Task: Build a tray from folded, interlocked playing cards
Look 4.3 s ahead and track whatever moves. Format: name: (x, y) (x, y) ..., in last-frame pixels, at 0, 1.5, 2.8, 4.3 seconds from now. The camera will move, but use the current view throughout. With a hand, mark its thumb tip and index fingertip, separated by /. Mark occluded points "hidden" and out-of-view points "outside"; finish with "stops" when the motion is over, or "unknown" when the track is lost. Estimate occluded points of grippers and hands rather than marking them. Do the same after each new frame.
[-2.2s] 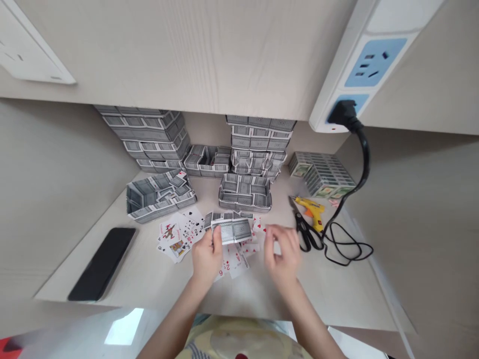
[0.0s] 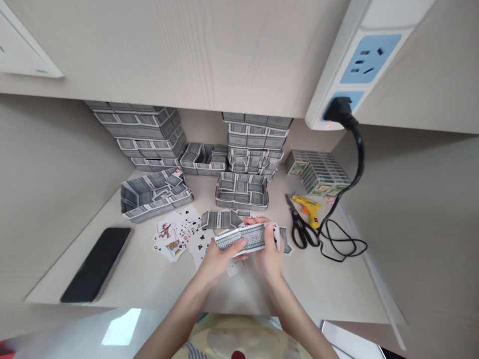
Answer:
long strip of interlocked grey cards: (245, 239) (234, 247) (273, 228) (232, 222)
bent strip of interlocked grey cards: (222, 219) (222, 219) (227, 219) (213, 229)
left hand: (246, 240)/(245, 232) (228, 234)/(235, 242) (231, 205)/(229, 203) (199, 230)/(188, 211)

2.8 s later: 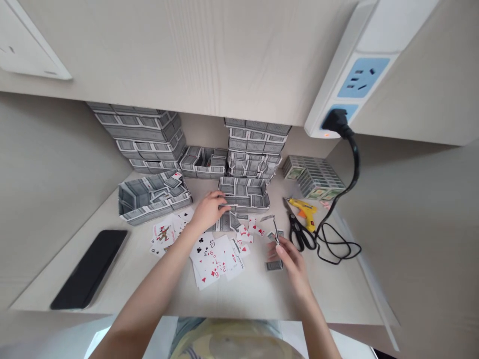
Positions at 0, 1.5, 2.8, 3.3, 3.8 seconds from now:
long strip of interlocked grey cards: (272, 231) (233, 224) (222, 227) stops
bent strip of interlocked grey cards: (227, 221) (214, 231) hidden hidden hidden
left hand: (231, 208)/(229, 206) (199, 232)/(188, 213) (212, 231)/(209, 216) (206, 236)/(207, 207) (212, 234)/(217, 213)
right hand: (279, 248)/(276, 240) (242, 219)/(229, 225) (234, 244)/(240, 217) (236, 242)/(239, 219) (238, 243)/(241, 217)

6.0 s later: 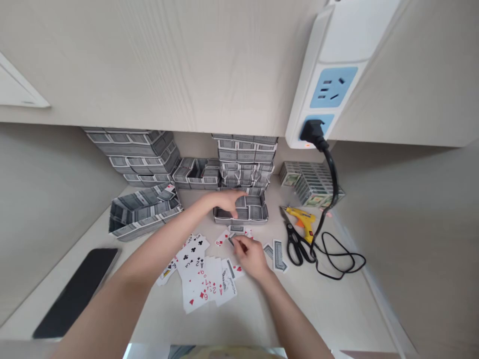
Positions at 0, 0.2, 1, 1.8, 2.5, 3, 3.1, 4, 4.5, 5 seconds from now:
narrow strip of interlocked grey cards: hidden hidden (241, 192) (235, 194) (242, 206) (251, 192) (254, 183) (150, 210) stops
left hand: (237, 217)/(248, 198) (242, 215)/(253, 199) (243, 193)/(246, 182) (240, 182)/(241, 180) (244, 189)/(248, 191) (238, 197)/(238, 193) (238, 191)/(239, 186) (205, 190)/(207, 184) (246, 209)/(246, 210) (252, 207)/(239, 213)

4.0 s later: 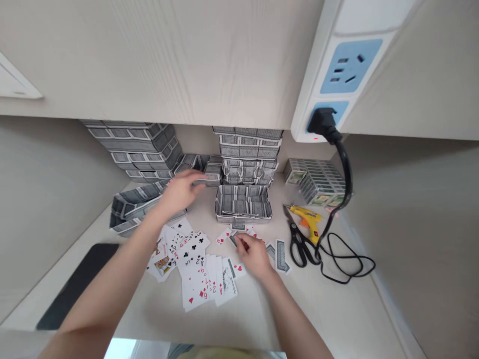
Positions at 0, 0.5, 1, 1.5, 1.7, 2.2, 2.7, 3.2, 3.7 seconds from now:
short strip of folded grey cards: hidden (246, 208) (247, 210) (245, 211) (249, 210) (199, 173) (155, 187) (155, 200) (140, 199)
left hand: (205, 187)/(208, 180) (248, 206)/(248, 208) (254, 205)/(241, 211) (242, 206)/(249, 198) (247, 217)/(253, 206) (200, 174)/(194, 172) (153, 189)/(156, 178) (155, 201)/(157, 193) (150, 190)/(141, 188)

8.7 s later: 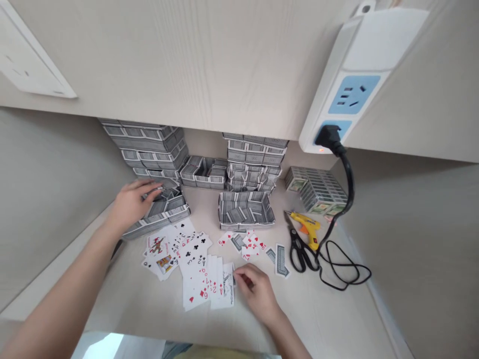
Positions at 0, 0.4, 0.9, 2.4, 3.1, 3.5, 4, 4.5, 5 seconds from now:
folded grey card piece: (156, 194) (150, 207) stops
folded grey card unit: hidden hidden hidden (226, 231) (223, 237) (222, 237) (221, 238) (222, 242) (224, 244)
flat grey-backed playing card: (225, 286) (225, 286) (231, 275) (249, 241) (248, 229) (249, 228) (241, 239) (243, 242) (241, 244)
left hand: (161, 192)/(163, 187) (196, 238)/(206, 224) (205, 272)/(218, 248) (235, 244)/(228, 226) (232, 249)/(231, 237) (231, 249)/(230, 238) (232, 250)/(231, 238) (233, 254)/(234, 241) (235, 257)/(234, 245)
right hand: (239, 278)/(233, 282) (235, 284)/(232, 276) (225, 298)/(225, 259) (264, 236)/(259, 234) (257, 237)/(255, 228) (257, 236)/(256, 229) (251, 244)/(249, 246) (254, 246)/(256, 254) (249, 246)/(252, 254)

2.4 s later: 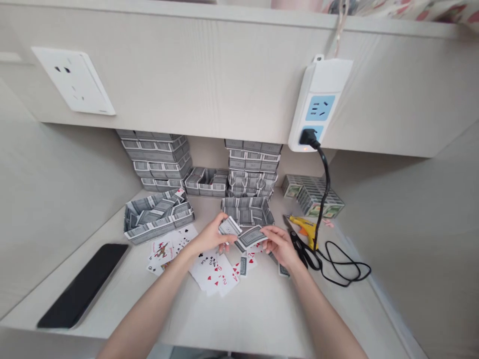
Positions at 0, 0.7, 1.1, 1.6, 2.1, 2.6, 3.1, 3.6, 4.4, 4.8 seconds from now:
folded grey card unit: (230, 228) (227, 236) (226, 236) (225, 237) (226, 240) (228, 243) (229, 245) (228, 243) (226, 238) (221, 232)
flat grey-backed playing card: (251, 237) (250, 228) (251, 226) (244, 237) (246, 239) (244, 242) (241, 243) (241, 241) (239, 236) (235, 226)
left hand: (239, 239)/(232, 225) (236, 245)/(235, 237) (236, 245)/(234, 238) (236, 246)/(235, 238) (237, 250)/(238, 240) (239, 253)/(238, 245) (240, 252)/(237, 247) (239, 244)/(237, 244) (236, 247)/(236, 238) (230, 235)/(231, 232)
right hand: (266, 231)/(261, 231) (259, 233)/(257, 227) (259, 232)/(258, 228) (254, 240)/(252, 244) (257, 242)/(259, 250) (252, 242)/(256, 251) (247, 246)/(245, 248) (249, 242)/(245, 243) (249, 217)/(247, 211) (248, 216)/(250, 200)

